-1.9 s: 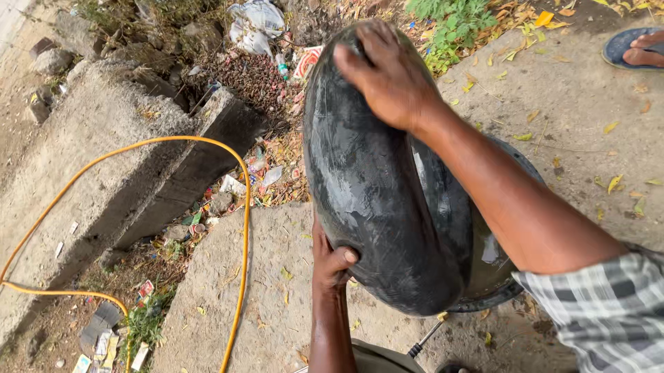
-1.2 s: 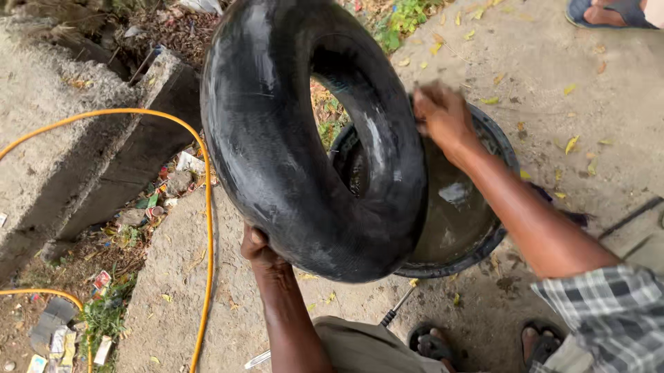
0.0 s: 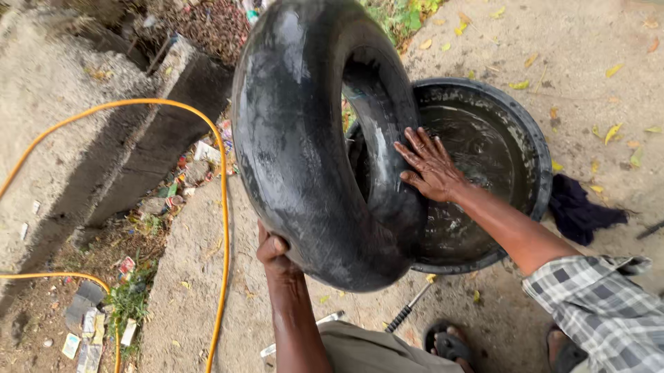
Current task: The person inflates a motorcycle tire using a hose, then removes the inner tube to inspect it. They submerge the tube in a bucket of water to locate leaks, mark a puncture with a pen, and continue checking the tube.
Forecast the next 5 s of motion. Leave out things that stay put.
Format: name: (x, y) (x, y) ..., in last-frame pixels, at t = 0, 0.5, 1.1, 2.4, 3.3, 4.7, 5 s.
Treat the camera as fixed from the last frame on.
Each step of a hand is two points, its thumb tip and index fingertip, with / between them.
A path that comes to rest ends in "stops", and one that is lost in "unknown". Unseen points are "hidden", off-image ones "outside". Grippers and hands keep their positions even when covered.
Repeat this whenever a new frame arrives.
black rubber inner tube: (327, 145) (365, 167) (360, 179) (356, 148) (337, 184) (361, 201) (378, 183)
left hand: (272, 228)/(277, 184) (285, 224)/(293, 186) (316, 240)/(301, 193) (319, 252)/(313, 198) (259, 238)/(289, 196) (300, 241)/(298, 165) (381, 277)/(292, 180)
right hand: (400, 177)/(395, 146) (337, 152)/(365, 114) (315, 25)/(316, 47) (324, 194)/(342, 94) (376, 283)/(366, 190) (371, 178)/(373, 98) (383, 79)/(356, 81)

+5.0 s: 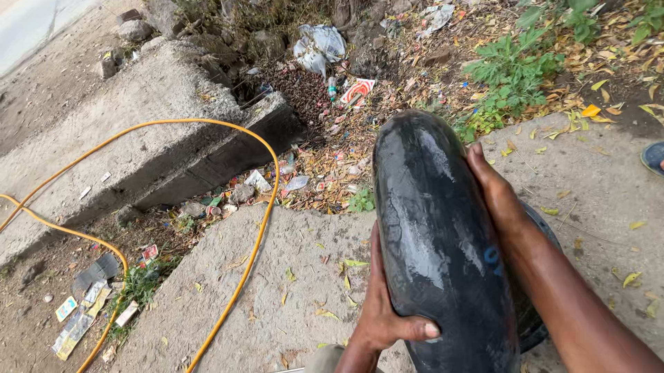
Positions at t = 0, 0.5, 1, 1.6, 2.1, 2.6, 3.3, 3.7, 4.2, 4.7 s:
black rubber inner tube: (444, 243) (453, 255) (440, 243) (437, 237) (444, 224) (446, 203) (512, 222) (525, 238) (551, 240) (492, 223)
left hand: (431, 314)/(373, 217) (440, 358)/(387, 253) (376, 325)/(371, 265) (428, 320)/(384, 222) (447, 336)/(405, 228) (430, 309)/(392, 212) (635, 306)/(564, 214) (589, 285)/(556, 232) (628, 297)/(600, 237) (411, 194)/(399, 186)
right hand: (474, 168)/(446, 164) (477, 131)/(436, 153) (459, 181)/(456, 176) (402, 285)/(389, 232) (427, 335)/(414, 267) (433, 272)/(413, 224) (591, 327)/(595, 290) (612, 319)/(603, 287) outside outside

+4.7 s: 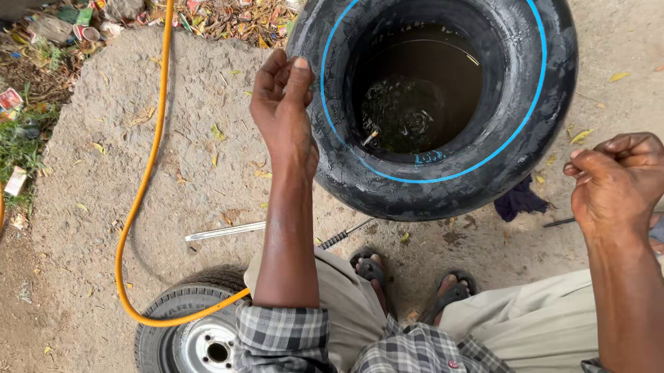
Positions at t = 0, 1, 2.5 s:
left hand: (309, 67)/(292, 54) (285, 308)/(277, 286) (583, 361)/(560, 327)
right hand: (587, 167)/(617, 166) outside outside

